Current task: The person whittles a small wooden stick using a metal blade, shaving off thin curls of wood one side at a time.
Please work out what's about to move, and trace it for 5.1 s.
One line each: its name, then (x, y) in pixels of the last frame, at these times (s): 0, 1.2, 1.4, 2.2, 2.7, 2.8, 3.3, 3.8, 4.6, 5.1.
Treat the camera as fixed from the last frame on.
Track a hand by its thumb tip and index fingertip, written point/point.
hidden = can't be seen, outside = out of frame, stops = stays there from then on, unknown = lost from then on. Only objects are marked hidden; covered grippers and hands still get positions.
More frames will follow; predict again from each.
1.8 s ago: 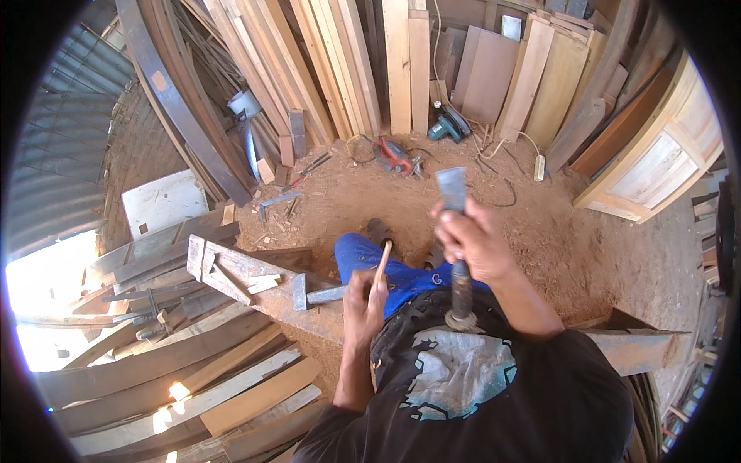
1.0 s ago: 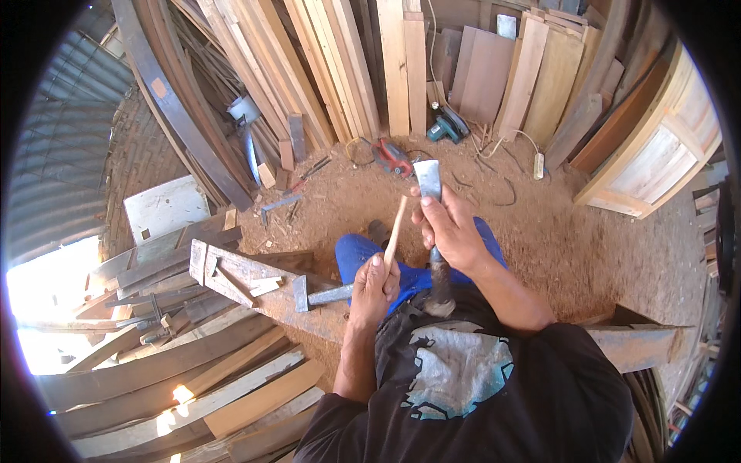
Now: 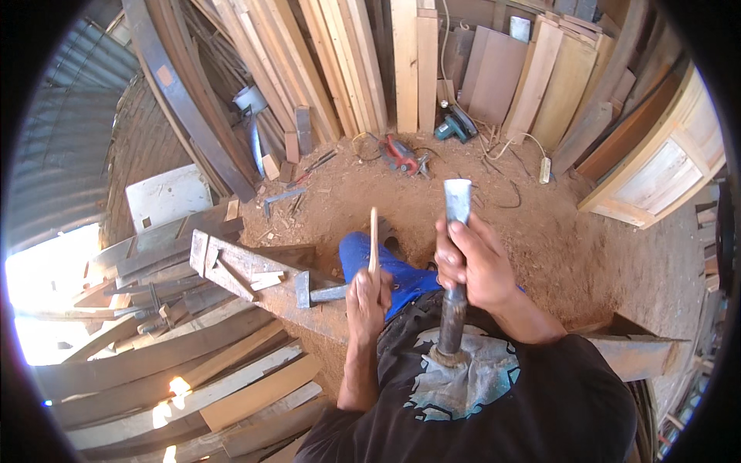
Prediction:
wide metal chisel with dark handle: (455, 273) (427, 283) (395, 314) (404, 308) (406, 322) (409, 319) (442, 299) (424, 306) (460, 267) (435, 255)
thin whittled wooden stick: (374, 249) (364, 224) (364, 211) (360, 215) (361, 223) (365, 230) (409, 279) (388, 271) (384, 286) (406, 263)
left hand: (363, 275)/(387, 282) (351, 251)/(379, 260) (338, 237)/(364, 246) (339, 236)/(365, 248) (348, 257)/(364, 262) (353, 261)/(368, 266) (393, 293)/(400, 301) (372, 288)/(374, 289) (371, 304)/(386, 311) (395, 284)/(413, 291)
right hand: (452, 232)/(439, 239) (419, 236)/(410, 249) (372, 273)/(370, 285) (382, 262)/(378, 273) (381, 286)/(380, 299) (386, 282)/(384, 295) (441, 265)/(433, 280) (408, 267)/(404, 279) (449, 228)/(437, 238) (417, 220)/(408, 229)

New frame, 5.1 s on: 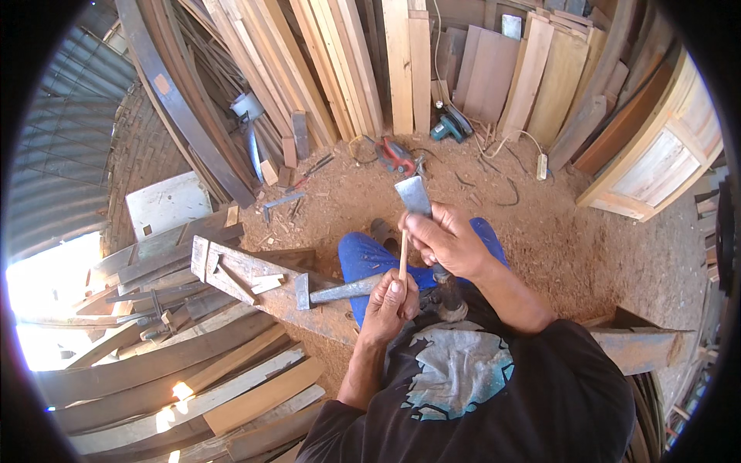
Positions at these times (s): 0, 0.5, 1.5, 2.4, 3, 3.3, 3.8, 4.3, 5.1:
wide metal chisel with dark handle: (432, 250) (406, 309) (423, 263) (401, 313) (426, 296) (445, 301) (437, 239) (412, 290) (407, 297)
thin whittled wooden stick: (403, 259) (372, 248) (382, 241) (374, 224) (385, 261) (399, 291) (396, 252) (377, 225) (358, 228)
left hand: (393, 281)/(411, 287) (370, 267)/(381, 273) (375, 261)/(393, 268) (361, 249)/(371, 245) (369, 276)/(390, 285) (376, 295)/(392, 308) (390, 266)/(393, 267) (366, 249)/(383, 253) (346, 247)/(370, 248)
right hand: (414, 216)/(405, 225) (385, 269)/(378, 280) (416, 215)/(402, 218) (378, 271)/(372, 280) (413, 252)/(406, 262) (438, 256)/(428, 266) (407, 223)/(411, 227) (402, 237)/(391, 241) (389, 249)/(383, 254)

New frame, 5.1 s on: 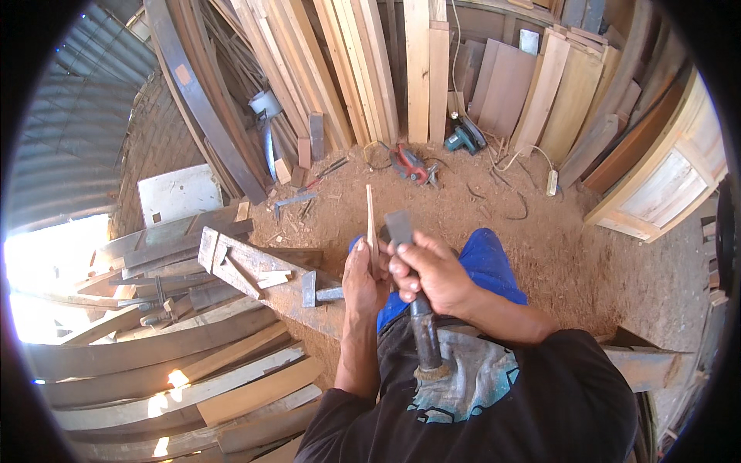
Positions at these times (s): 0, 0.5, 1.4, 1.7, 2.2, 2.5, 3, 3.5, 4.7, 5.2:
wide metal chisel with dark handle: (416, 295) (437, 306) (437, 296) (429, 252) (399, 317) (407, 317) (449, 282) (415, 311) (400, 311) (453, 265)
thin whittled wooden stick: (372, 227) (408, 270) (390, 273) (399, 261) (370, 222) (372, 224) (391, 280) (381, 253) (376, 230) (382, 290)
left hand: (358, 244)/(382, 247) (382, 281)/(398, 294) (377, 284)/(395, 294) (382, 266)/(407, 279) (354, 244)/(373, 246) (358, 255)/(376, 264) (378, 297)/(397, 304) (375, 284)/(387, 284) (360, 249)/(375, 248) (374, 296)/(391, 305)
right hand: (401, 248)/(395, 252) (429, 261)/(420, 269) (428, 258)/(419, 265) (402, 227)/(399, 230) (377, 275)/(372, 281) (384, 279)/(379, 289) (443, 243)/(438, 251) (402, 265)/(398, 274) (378, 269)/(373, 278) (446, 224)/(436, 230)

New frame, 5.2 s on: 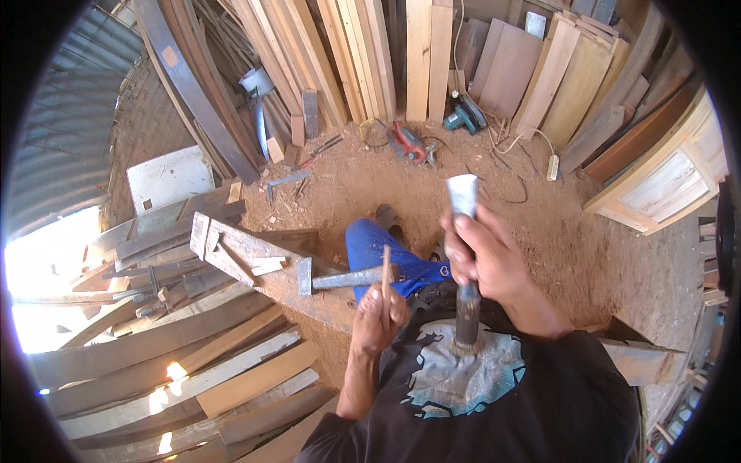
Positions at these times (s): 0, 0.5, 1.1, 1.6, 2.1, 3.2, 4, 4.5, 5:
wide metal chisel with dark handle: (467, 265) (408, 308) (455, 285) (438, 250) (411, 305) (449, 237) (428, 309) (445, 263) (411, 309)
thin whittled wooden stick: (386, 282) (381, 222) (415, 279) (408, 257) (384, 220) (408, 254) (396, 240) (375, 223) (383, 213)
left hand: (376, 289)/(394, 298) (373, 242)/(390, 242) (402, 288)/(410, 300) (393, 261)/(412, 271) (377, 248)/(391, 251) (392, 261)/(414, 270) (392, 264)/(399, 265) (362, 237)/(389, 242) (372, 236)/(390, 235)
right hand: (461, 220)/(449, 225) (390, 258)/(381, 265) (452, 239)/(439, 246) (412, 220)/(406, 228) (397, 254)/(385, 259) (420, 213)/(421, 219) (414, 263)/(402, 268) (448, 210)/(436, 209) (392, 261)/(384, 269)

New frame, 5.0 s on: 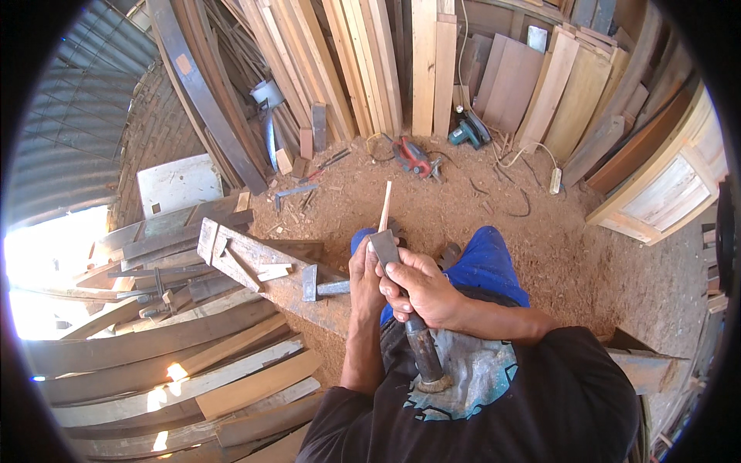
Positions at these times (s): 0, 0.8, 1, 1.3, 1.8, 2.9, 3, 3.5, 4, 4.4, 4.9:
wide metal chisel with dark handle: (409, 310) (447, 288) (406, 307) (410, 315) (446, 262) (430, 296) (457, 282) (444, 248) (435, 273) (420, 309) (446, 267)
thin whittled wooden stick: (383, 221) (396, 268) (376, 210) (386, 222) (390, 260) (403, 266) (404, 278) (406, 267) (389, 234) (390, 245) (384, 255)
left hand: (372, 242)/(390, 242) (381, 281)/(401, 291) (360, 239)/(376, 244) (369, 252)/(384, 252) (374, 277)/(396, 288) (385, 279)/(396, 288) (381, 293)/(398, 304) (391, 273)/(415, 280) (387, 256)/(400, 256) (388, 268)/(396, 261) (375, 279)/(394, 276)
right hand: (391, 264)/(383, 272) (441, 239)/(432, 246) (386, 263)/(379, 269) (390, 276)/(385, 283) (421, 232)/(411, 225) (426, 257)/(416, 267) (459, 238)/(444, 247) (418, 221)/(412, 228) (431, 222)/(418, 222) (404, 266)/(395, 274) (441, 221)/(432, 226)

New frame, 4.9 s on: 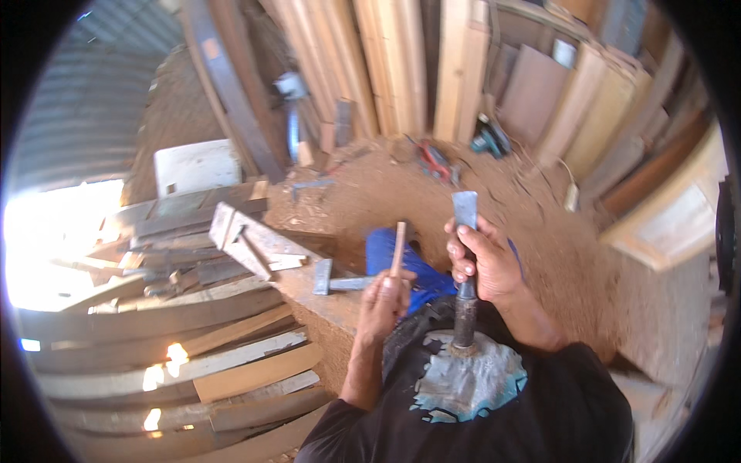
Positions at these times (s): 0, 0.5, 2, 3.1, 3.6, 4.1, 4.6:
wide metal chisel with dark handle: (465, 274) (448, 266) (519, 293) (490, 263) (492, 258) (497, 256) (505, 259)
thin whittled wooden stick: (397, 256) (414, 255) hidden (371, 336) stops
left hand: (392, 279)/(410, 279) (392, 280)/(393, 274) (425, 276)/(422, 265) (189, 452)/(138, 411) unknown
right hand: (465, 229)/(456, 233) (432, 246)/(434, 248) (511, 292)/(516, 292) (482, 262)/(488, 261) (484, 257)/(492, 253) (489, 259)/(499, 255) (494, 259)/(502, 253)

